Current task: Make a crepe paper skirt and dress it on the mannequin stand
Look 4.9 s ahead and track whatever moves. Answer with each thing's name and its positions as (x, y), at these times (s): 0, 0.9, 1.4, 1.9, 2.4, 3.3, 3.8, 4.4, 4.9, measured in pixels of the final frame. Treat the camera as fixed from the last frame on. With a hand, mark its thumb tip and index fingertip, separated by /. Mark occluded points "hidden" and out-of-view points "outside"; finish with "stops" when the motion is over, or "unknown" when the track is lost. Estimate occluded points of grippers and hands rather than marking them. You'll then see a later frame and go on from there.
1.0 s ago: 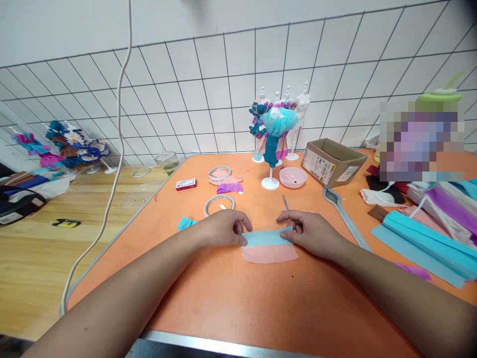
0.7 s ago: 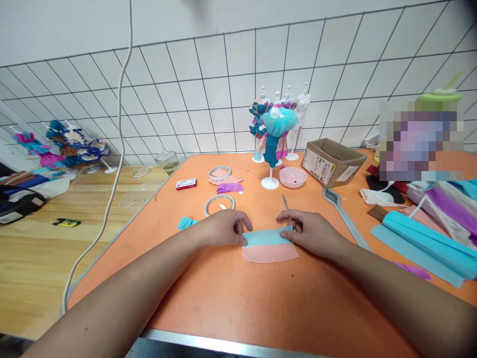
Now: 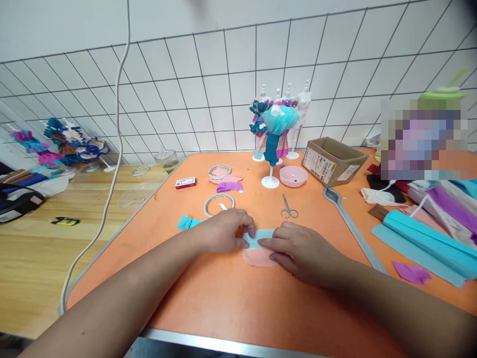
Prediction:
white double-sided tape roll: (219, 205) (219, 205) (219, 205) (219, 205) (230, 207) (263, 213) (263, 220) (243, 201) (244, 203)
left hand: (245, 247)/(252, 238) (245, 246)/(258, 249) (243, 246)/(256, 247) (248, 250)/(256, 238) (239, 215)/(245, 208) (264, 217)/(272, 208) (275, 231)/(274, 225) (262, 215)/(261, 209) (263, 213)/(265, 197)
right hand: (275, 254)/(264, 251) (290, 245)/(284, 252) (308, 235)/(302, 243) (290, 243)/(282, 243) (288, 245)/(275, 246) (293, 226)/(286, 198) (290, 222)/(283, 222) (293, 220)/(282, 209) (281, 224)/(283, 237)

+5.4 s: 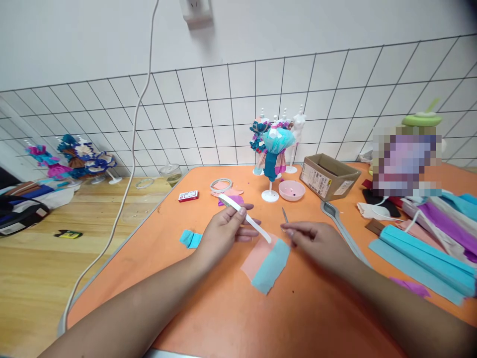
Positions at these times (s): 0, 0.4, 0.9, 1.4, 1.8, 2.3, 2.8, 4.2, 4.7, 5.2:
white double-sided tape roll: (233, 206) (218, 201) (221, 203) (217, 201) (223, 204) (226, 205) (228, 207) (228, 208) (223, 206) (226, 208)
small metal scissors: (285, 217) (283, 217) (295, 230) (289, 238) (281, 266) stops
left hand: (248, 207)/(252, 206) (251, 222)/(241, 195) (254, 229)/(247, 200) (251, 221)/(242, 194) (257, 228)/(247, 201) (259, 233)/(251, 206) (261, 236)/(253, 207) (262, 235)/(252, 207) (260, 230)/(251, 202) (261, 233)/(254, 210)
right hand: (288, 232)/(282, 234) (290, 229)/(288, 236) (313, 235)/(308, 240) (287, 247)/(288, 249) (278, 286)/(286, 282) (276, 292)/(284, 291) (274, 287)/(283, 289) (271, 281)/(281, 283) (273, 280)/(283, 290) (274, 282)/(283, 290)

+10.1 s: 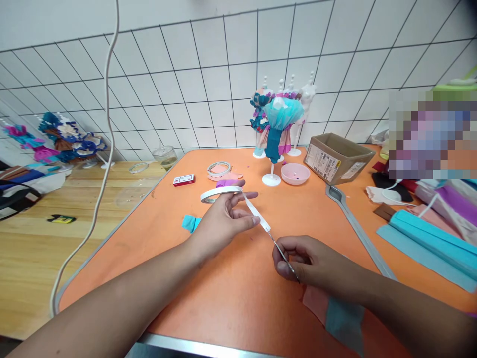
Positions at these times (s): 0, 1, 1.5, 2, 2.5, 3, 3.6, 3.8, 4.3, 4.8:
white double-sided tape roll: (221, 194) (222, 195) (223, 195) (222, 195) (222, 195) (220, 193) (221, 189) (227, 199) (223, 201) (224, 205)
small metal scissors: (283, 256) (283, 254) (284, 254) (284, 255) (281, 253) (283, 250) (287, 231) (284, 247) (280, 253) (279, 248)
left hand: (262, 219)/(255, 194) (262, 218)/(255, 195) (263, 220)/(257, 196) (262, 219)/(255, 196) (262, 218)/(254, 191) (262, 219)/(250, 181) (260, 217)/(254, 186) (266, 226)/(257, 196) (264, 222)/(251, 194) (269, 226)/(255, 195)
right hand: (272, 269)/(284, 275) (273, 270)/(287, 278) (272, 270)/(287, 278) (273, 270)/(289, 279) (274, 270)/(287, 280) (274, 264)/(282, 275) (276, 245)/(280, 253) (276, 262)/(282, 270) (272, 272)/(286, 275) (271, 265)/(283, 269)

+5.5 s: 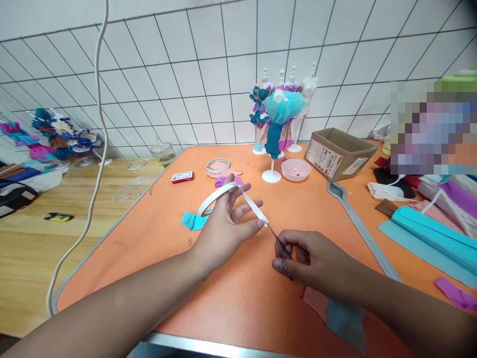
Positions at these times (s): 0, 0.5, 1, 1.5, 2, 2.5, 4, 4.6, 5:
white double-sided tape roll: (218, 198) (233, 208) (244, 209) (247, 211) (236, 203) stops
small metal scissors: (281, 248) (296, 230) (299, 228) (299, 229) (300, 224) (280, 248) (282, 246) stops
left hand: (268, 219)/(249, 178) (283, 242)/(257, 186) (282, 245)/(257, 194) (281, 247)/(270, 204) (273, 228)/(262, 196) (277, 231)/(262, 196) (273, 227)/(249, 185) (275, 226)/(250, 185) (273, 229)/(254, 185)
right hand: (273, 260)/(284, 264) (281, 243)/(288, 242) (282, 241)/(290, 238) (284, 242)/(291, 240) (281, 238)/(287, 239) (270, 265)/(284, 261) (273, 260)/(286, 265) (275, 258)/(285, 265) (277, 263)/(291, 262)

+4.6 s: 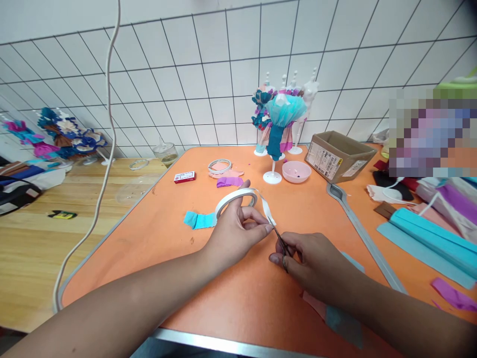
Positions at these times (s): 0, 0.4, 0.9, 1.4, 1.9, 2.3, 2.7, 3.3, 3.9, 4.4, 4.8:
white double-sided tape roll: (236, 202) (239, 203) (244, 199) (237, 194) (248, 206) (244, 204) (237, 202) (230, 200) (231, 196) (231, 198) (229, 201)
small metal scissors: (283, 245) (285, 246) (289, 250) (292, 245) (304, 229) (314, 236) (312, 230) (307, 221) (288, 264) (289, 262) (286, 260)
left hand: (276, 226)/(251, 186) (274, 228)/(256, 186) (273, 232)/(256, 182) (267, 221)/(248, 174) (281, 236)/(253, 186) (281, 232)/(247, 180) (274, 229)/(255, 177) (272, 220)/(256, 187) (265, 223)/(255, 187) (269, 226)/(256, 184) (269, 225)/(249, 178)
right hand: (275, 257)/(285, 263) (278, 262)/(291, 261) (280, 266)/(280, 259) (280, 258)/(271, 256) (283, 237)/(299, 235) (286, 235)/(309, 236) (290, 229)/(309, 233) (281, 236)/(301, 232) (277, 297)/(281, 289) (275, 283)/(281, 287) (272, 281)/(281, 283)

